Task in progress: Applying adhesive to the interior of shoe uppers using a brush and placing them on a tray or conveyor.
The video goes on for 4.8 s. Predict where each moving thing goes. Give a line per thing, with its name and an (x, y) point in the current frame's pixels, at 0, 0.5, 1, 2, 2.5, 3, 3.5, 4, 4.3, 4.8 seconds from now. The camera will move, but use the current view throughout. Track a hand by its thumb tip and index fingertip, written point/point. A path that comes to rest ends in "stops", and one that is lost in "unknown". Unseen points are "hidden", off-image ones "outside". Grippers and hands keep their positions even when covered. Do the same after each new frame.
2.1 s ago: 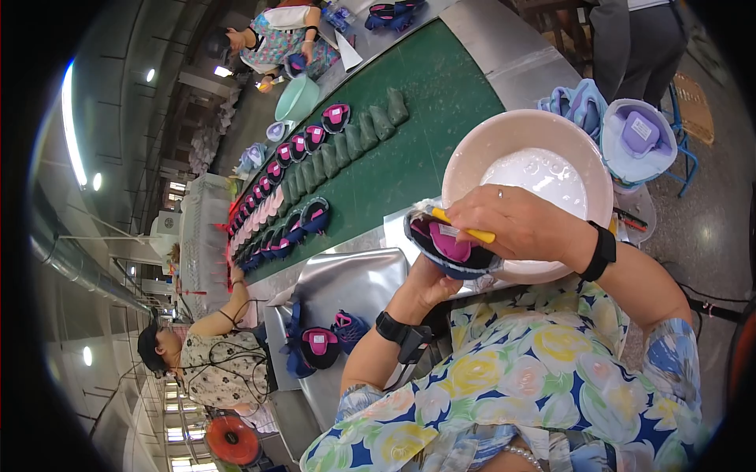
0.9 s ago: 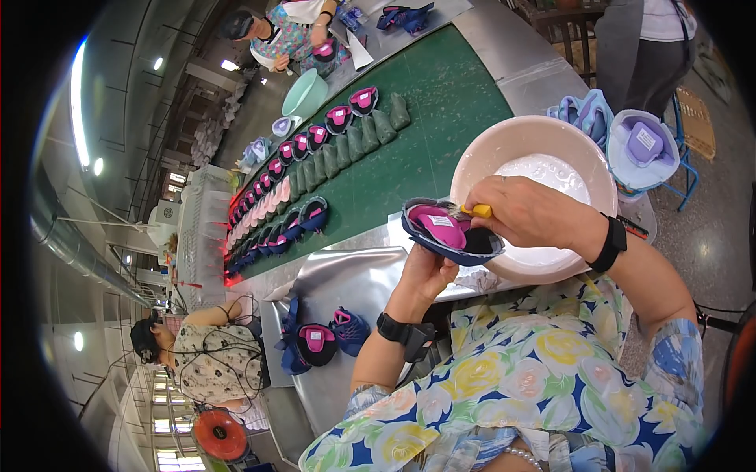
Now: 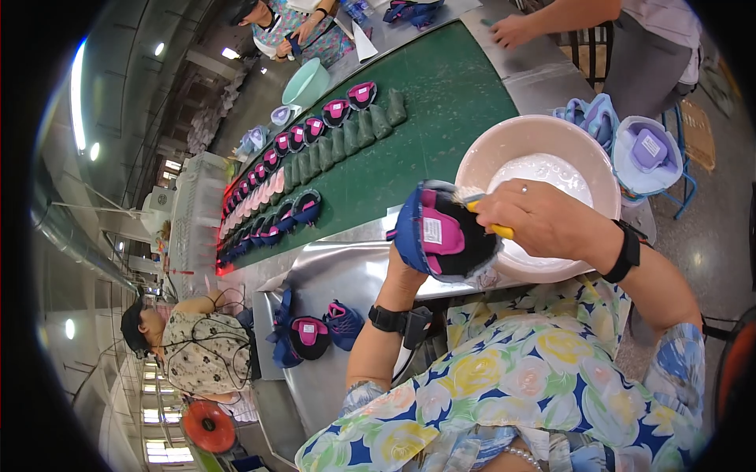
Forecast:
yellow-handled brush: (487, 218) (495, 208) (531, 194) (505, 228) (526, 155) (528, 174) (535, 175) (483, 205) (491, 193) (482, 201)
navy and pink shoe upper: (446, 231) (417, 212) (325, 193) (306, 209) stops
navy and pink shoe upper: (343, 323) (343, 323) (343, 323) (361, 320) (406, 214) (453, 189) (441, 199) (466, 234) (464, 226) (459, 235)
left hand: (421, 212)/(433, 195) (377, 217)/(382, 196) (326, 206)/(312, 199) (358, 311)/(354, 304) (392, 227)/(393, 201) (421, 208)/(411, 183) (408, 193)/(411, 177) (456, 218)/(484, 223) (448, 217)/(474, 220) (429, 212)/(449, 201)
right hand: (503, 224)/(486, 219) (502, 211)/(502, 196) (543, 182)/(543, 173) (507, 242)/(508, 228) (535, 156)/(536, 142) (522, 171)/(539, 165) (540, 176)/(544, 160) (489, 222)/(489, 205) (491, 205)/(498, 190) (495, 218)/(488, 202)

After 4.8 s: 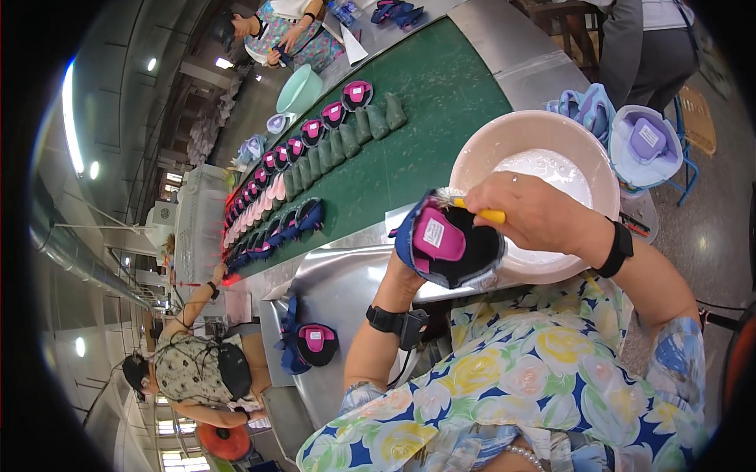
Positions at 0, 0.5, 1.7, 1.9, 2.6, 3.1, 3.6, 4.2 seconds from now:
yellow-handled brush: (470, 206) (502, 205) (518, 194) (526, 200) (523, 197) (521, 199) (507, 230) (499, 169)
navy and pink shoe upper: (449, 242) (421, 224) (345, 208) (321, 202) (308, 215) stops
navy and pink shoe upper: (317, 343) (317, 343) (317, 343) (317, 343) (317, 343) (317, 343) (367, 273) (439, 219)
navy and pink shoe upper: hidden hidden (292, 357) (292, 357) (324, 348) (380, 288) (344, 292) (344, 292)
left hand: (421, 218)/(443, 205) (417, 223)/(395, 196) (354, 219)/(349, 210) (332, 212)/(321, 204) (335, 348)/(318, 345) (393, 312)/(388, 294) (351, 274)/(344, 259) (419, 220)/(419, 188)
right hand: (485, 223)/(476, 208) (507, 214)/(503, 192) (534, 189)/(530, 177) (541, 192)/(538, 180) (536, 181)/(531, 173) (528, 191)/(531, 185) (507, 241)/(507, 226) (506, 176)/(510, 155)

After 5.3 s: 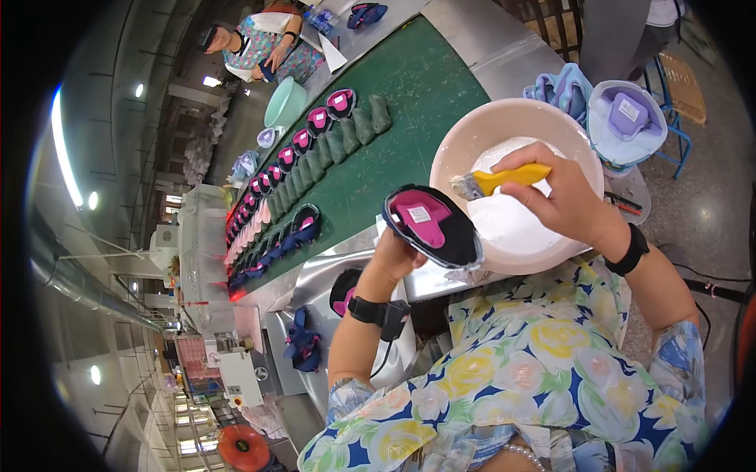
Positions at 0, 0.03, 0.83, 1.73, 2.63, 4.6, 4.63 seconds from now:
yellow-handled brush: (499, 179) (497, 182) (474, 180) (476, 214) (526, 169) (491, 146) (497, 145)
navy and pink shoe upper: (432, 227) (435, 230) (450, 234) (412, 206) (341, 211) (310, 224) (310, 224)
navy and pink shoe upper: (347, 293) (347, 293) (347, 293) (347, 293) (347, 293) (428, 204) (428, 201)
left hand: (403, 205)/(433, 209) (409, 206)/(440, 212) (420, 213)/(438, 203) (390, 217)/(369, 195) (329, 226)/(322, 218) (405, 212)/(405, 180) (404, 208)/(405, 178)
right hand: (507, 194)/(507, 168) (505, 199)/(505, 172) (481, 196)/(480, 177) (491, 216)/(493, 195) (542, 158)/(539, 148) (496, 151)/(504, 131) (496, 152)/(507, 131)

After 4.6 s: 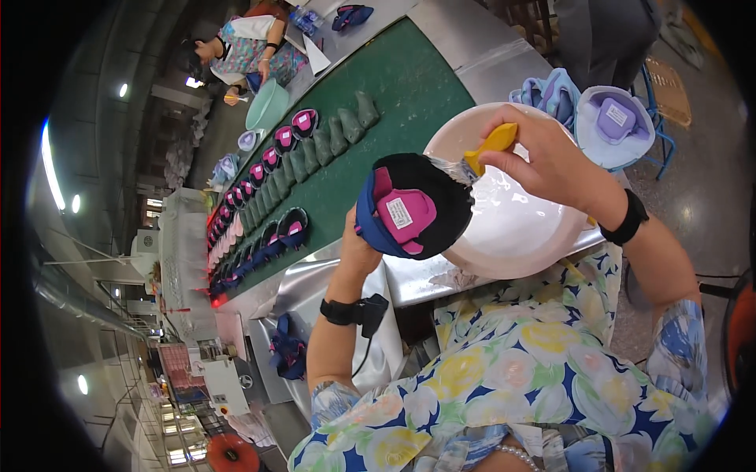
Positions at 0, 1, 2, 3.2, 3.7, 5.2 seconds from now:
yellow-handled brush: (487, 150) (489, 186) (492, 193) (517, 177) (505, 188) (554, 158)
navy and pink shoe upper: (413, 206) (422, 235) (406, 222) (285, 231) stops
navy and pink shoe upper: hidden hidden hidden (284, 361) (284, 361) (298, 319)
navy and pink shoe upper: hidden hidden hidden (279, 340) (302, 318) (384, 268)
left hand: (389, 214)/(390, 182) (396, 217)/(419, 216) (377, 212)/(378, 193) (268, 299)/(254, 299) (342, 322)/(342, 318) (311, 333)/(296, 336)
right hand: (485, 157)/(497, 136) (497, 199)/(498, 176) (500, 203)/(499, 185) (529, 155)/(525, 149) (517, 169)/(514, 163) (568, 138)/(562, 134)

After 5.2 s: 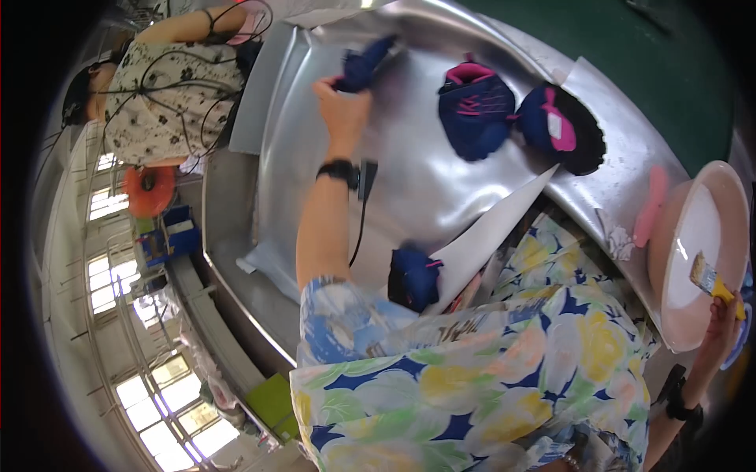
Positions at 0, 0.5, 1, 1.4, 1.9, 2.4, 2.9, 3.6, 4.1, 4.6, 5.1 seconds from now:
yellow-handled brush: (717, 287) (706, 244) (712, 268) hidden (733, 289) (738, 308) (736, 280) (749, 266) (726, 273) (714, 247) (697, 246)
navy and pink shoe upper: (366, 65) (477, 120) (566, 47) (715, 226) (748, 240) (683, 203) (685, 231) (690, 209) outside outside outside
navy and pink shoe upper: (561, 127) (561, 127) (561, 127) (561, 127) (561, 127) (561, 127) (561, 127) (561, 127) (561, 127) (552, 135) (618, 174)
left hand: (363, 94)/(337, 83) (452, 128)/(473, 101) (512, 35)/(517, 7) (689, 185)/(705, 173) (727, 193)/(749, 191) (680, 154)/(681, 190) (684, 183)/(685, 204) (689, 188)/(698, 163) outside (540, 96)/(538, 74) (594, 144)/(621, 137)
right hand: (732, 308)/(731, 293) (714, 249)/(716, 244) (710, 275)/(716, 268) unknown

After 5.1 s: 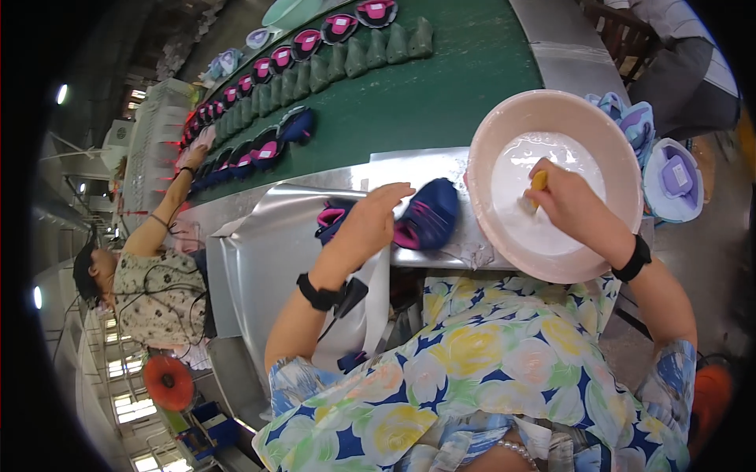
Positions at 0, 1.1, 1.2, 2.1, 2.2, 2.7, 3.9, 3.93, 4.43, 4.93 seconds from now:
yellow-handled brush: (535, 189) (595, 133) (615, 142) (599, 165) (586, 176) (584, 168) (587, 185) (586, 185) (557, 163) (527, 203)
navy and pink shoe upper: (428, 215) (535, 162) (534, 146) (541, 195) (563, 216) (596, 213) (322, 109) (314, 107) (299, 127) (299, 127)
navy and pink shoe upper: (334, 221) (334, 221) (334, 221) (334, 221) (334, 221) (334, 221) (334, 221) (334, 221) (358, 230) (384, 239)
left hand: (394, 214)/(409, 191) (459, 151)/(470, 128) (456, 143)/(462, 119) (463, 156)/(490, 168) (485, 171)/(514, 185) (486, 163)/(502, 167) (329, 130)/(325, 117) (323, 133)/(315, 121) (338, 220)/(334, 216) (378, 219)/(371, 210)
right hand: (526, 200)/(532, 185) (595, 150)/(601, 131) (606, 148)/(620, 138) (604, 176)/(611, 157) (591, 191)/(599, 169) (580, 176)/(585, 160) (605, 178)/(603, 169) (605, 178)/(603, 169) (565, 162)/(566, 157) (532, 211)/(533, 198)

